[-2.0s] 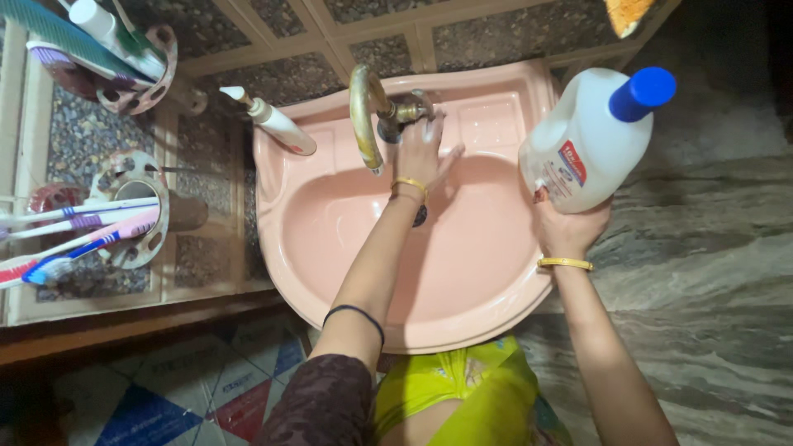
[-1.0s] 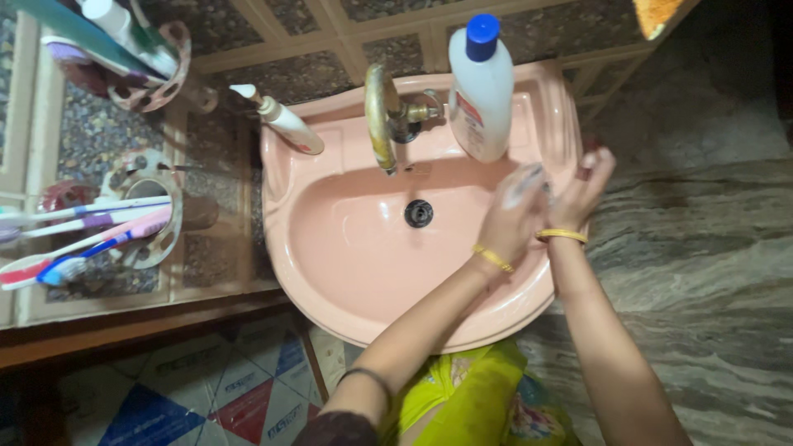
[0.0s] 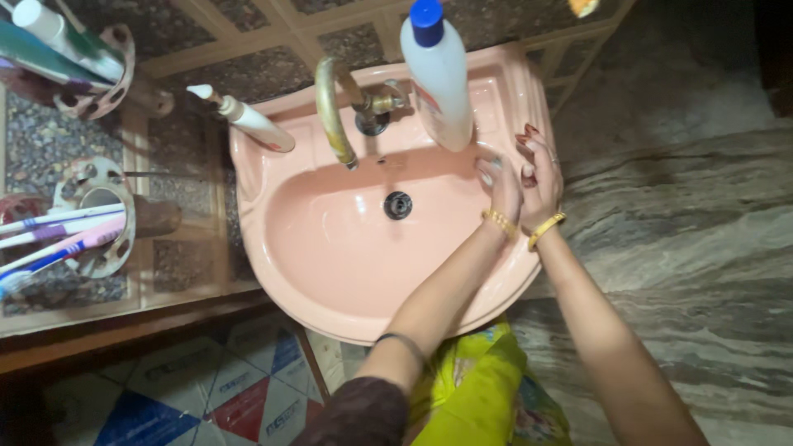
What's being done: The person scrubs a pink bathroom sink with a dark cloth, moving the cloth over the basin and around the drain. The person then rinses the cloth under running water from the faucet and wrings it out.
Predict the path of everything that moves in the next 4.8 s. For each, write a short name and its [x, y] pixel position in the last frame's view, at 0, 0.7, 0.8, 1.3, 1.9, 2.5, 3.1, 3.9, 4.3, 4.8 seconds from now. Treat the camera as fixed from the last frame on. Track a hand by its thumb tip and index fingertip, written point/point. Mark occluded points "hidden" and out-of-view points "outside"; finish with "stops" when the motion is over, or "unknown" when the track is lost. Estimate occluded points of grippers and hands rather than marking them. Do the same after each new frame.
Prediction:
dark gray scrubbing cloth: [493, 165] [507, 215] [509, 197] [482, 175] [505, 196] [484, 213] [376, 207] [339, 199] [447, 255] [414, 192]
left hand: [511, 161]/[483, 157] [505, 223]/[498, 212] [515, 198]/[507, 192] [477, 169]/[471, 163] [500, 201]/[497, 193] [481, 207]/[479, 201] [366, 196]/[370, 197] [353, 216]/[354, 218] [442, 271]/[449, 269] [433, 233]/[424, 222]
right hand: [529, 165]/[529, 133] [519, 159]/[521, 140] [516, 160]/[520, 141] [507, 165]/[520, 143] [503, 168]/[508, 153] [498, 171]/[502, 162] [497, 171]/[502, 166] [497, 170]/[504, 167] [495, 172]/[501, 172] [492, 176]/[499, 177]

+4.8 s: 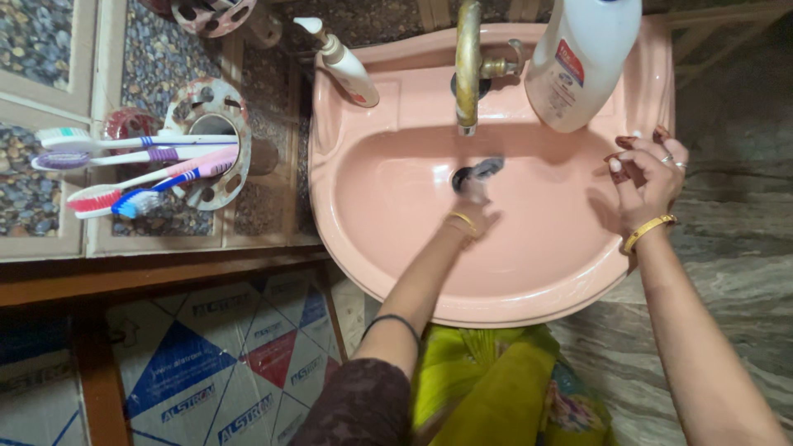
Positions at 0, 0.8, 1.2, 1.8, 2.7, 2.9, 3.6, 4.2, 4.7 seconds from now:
dark gray scrubbing cloth: [484, 170] [549, 172] [431, 164] [406, 179] [411, 152] [487, 137] [519, 221] [432, 206] [433, 235]
left hand: [498, 215]/[487, 203] [552, 220]/[535, 186] [445, 190]/[416, 162] [422, 214]/[405, 169] [414, 153]/[406, 149] [482, 138]/[470, 132] [502, 229]/[495, 229] [422, 234]/[431, 215] [366, 217]/[353, 224]
right hand: [610, 166]/[615, 168] [604, 175]/[608, 171] [600, 175]/[606, 174] [599, 176]/[607, 173] [597, 175]/[605, 172] [599, 174]/[605, 170] [594, 172]/[603, 171] [435, 237]/[427, 210] [450, 251]/[431, 243]

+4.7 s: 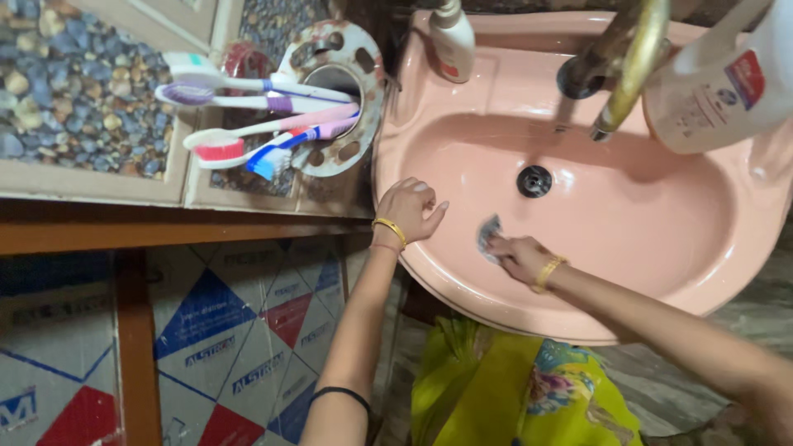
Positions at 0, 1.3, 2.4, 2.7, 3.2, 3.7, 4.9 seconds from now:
dark gray scrubbing cloth: [491, 237] [508, 237] [436, 215] [443, 225] [459, 211] [468, 209] [462, 203]
left hand: [445, 206]/[428, 210] [418, 182]/[412, 175] [410, 176]/[404, 177] [433, 203]/[435, 199] [443, 215]/[441, 206] [461, 207]/[455, 204] [463, 197]/[463, 189]
right hand: [505, 257]/[486, 243] [509, 238]/[502, 229] [455, 236]/[450, 224] [457, 225]/[455, 220] [487, 207]/[472, 203] [478, 208]/[477, 204] [495, 206]/[481, 193]

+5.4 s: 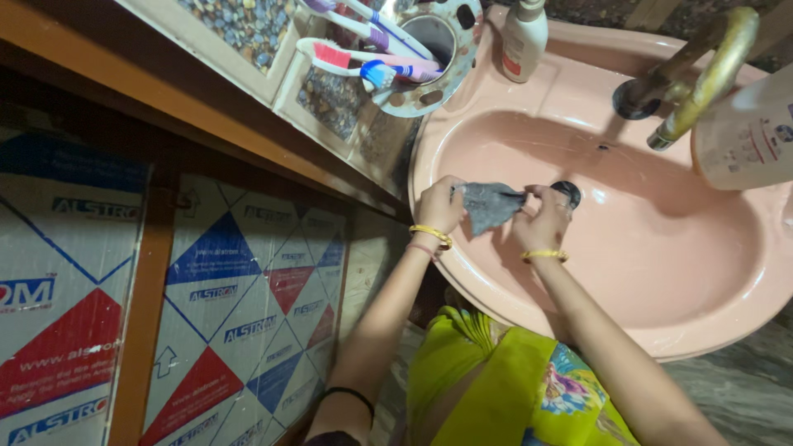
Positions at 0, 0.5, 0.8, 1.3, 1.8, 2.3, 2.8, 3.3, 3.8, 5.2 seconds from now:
dark gray scrubbing cloth: [489, 204] [459, 227] [475, 175] [528, 245] [577, 278] [468, 223] [473, 176] [495, 196] [521, 233] [516, 238]
left hand: [457, 192]/[461, 185] [449, 174]/[444, 164] [439, 170]/[441, 152] [437, 168]/[438, 153] [443, 165]/[444, 152] [444, 168]/[445, 150] [445, 172]/[446, 157] [449, 170]/[448, 159] [448, 167]/[447, 156] [445, 166]/[440, 150]
right hand: [525, 210]/[525, 193] [468, 224]/[462, 219] [444, 173]/[454, 156] [507, 229]/[506, 213] [531, 291]/[527, 267] [474, 245]/[474, 227] [446, 204]/[454, 184] [464, 222]/[467, 198] [503, 268]/[494, 247] [496, 253]/[501, 235]

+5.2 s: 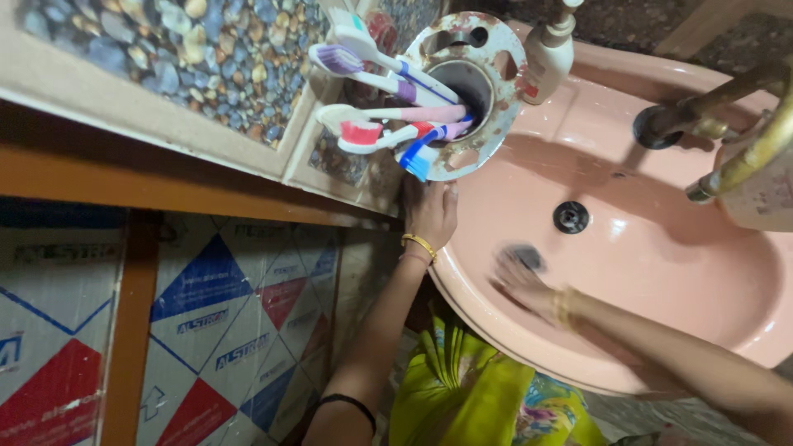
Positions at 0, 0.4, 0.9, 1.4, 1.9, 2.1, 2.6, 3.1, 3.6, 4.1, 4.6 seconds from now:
dark gray scrubbing cloth: [522, 261] [574, 316] [475, 232] [502, 204] [576, 274] [490, 203] [566, 251] [631, 294] [536, 301] [671, 317] [679, 269]
left hand: [454, 190]/[448, 172] [457, 193]/[455, 188] [467, 205]/[463, 197] [467, 202]/[464, 200] [468, 198]/[465, 194] [468, 198]/[465, 195] [469, 196]/[465, 195] [468, 198]/[463, 198] [542, 326]/[539, 300] [665, 354]/[670, 316] [671, 312]/[677, 283]
right hand: [502, 278]/[505, 255] [587, 352]/[560, 324] [484, 267]/[478, 250] [486, 249]/[468, 226] [555, 309]/[552, 275] [467, 246]/[475, 219] [542, 282]/[539, 254] [609, 334]/[605, 307] [593, 352]/[572, 328] [788, 313]/[778, 299] outside/[792, 303]

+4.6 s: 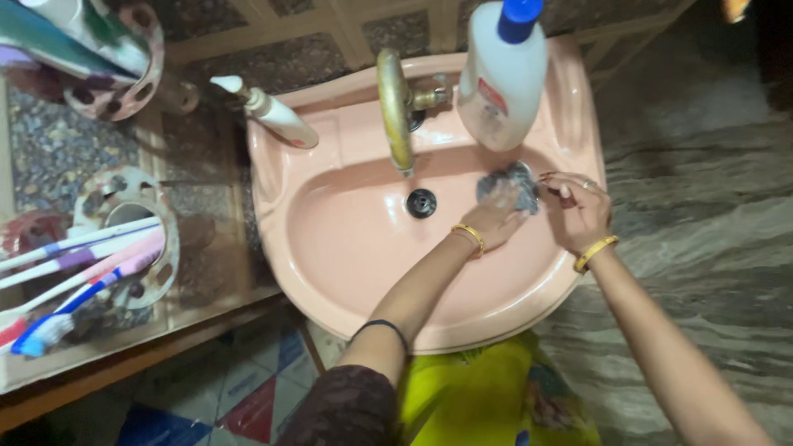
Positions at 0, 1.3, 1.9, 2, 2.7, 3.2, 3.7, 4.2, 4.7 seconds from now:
dark gray scrubbing cloth: [508, 188] [526, 209] [481, 188] [429, 197] [514, 163] [434, 167] [533, 178] [519, 171] [461, 241]
left hand: [523, 227]/[518, 198] [544, 259]/[539, 216] [500, 216]/[483, 190] [455, 218]/[434, 191] [556, 194]/[542, 163] [473, 170]/[441, 167] [556, 223]/[553, 198] [547, 198]/[537, 174] [483, 258]/[477, 247]
right hand: [558, 185]/[548, 182] [564, 185]/[555, 165] [534, 201]/[538, 167] [534, 201]/[537, 167] [539, 199]/[538, 164] [551, 191]/[549, 165] [566, 185]/[559, 161] [560, 192]/[558, 164] [538, 198]/[546, 167]

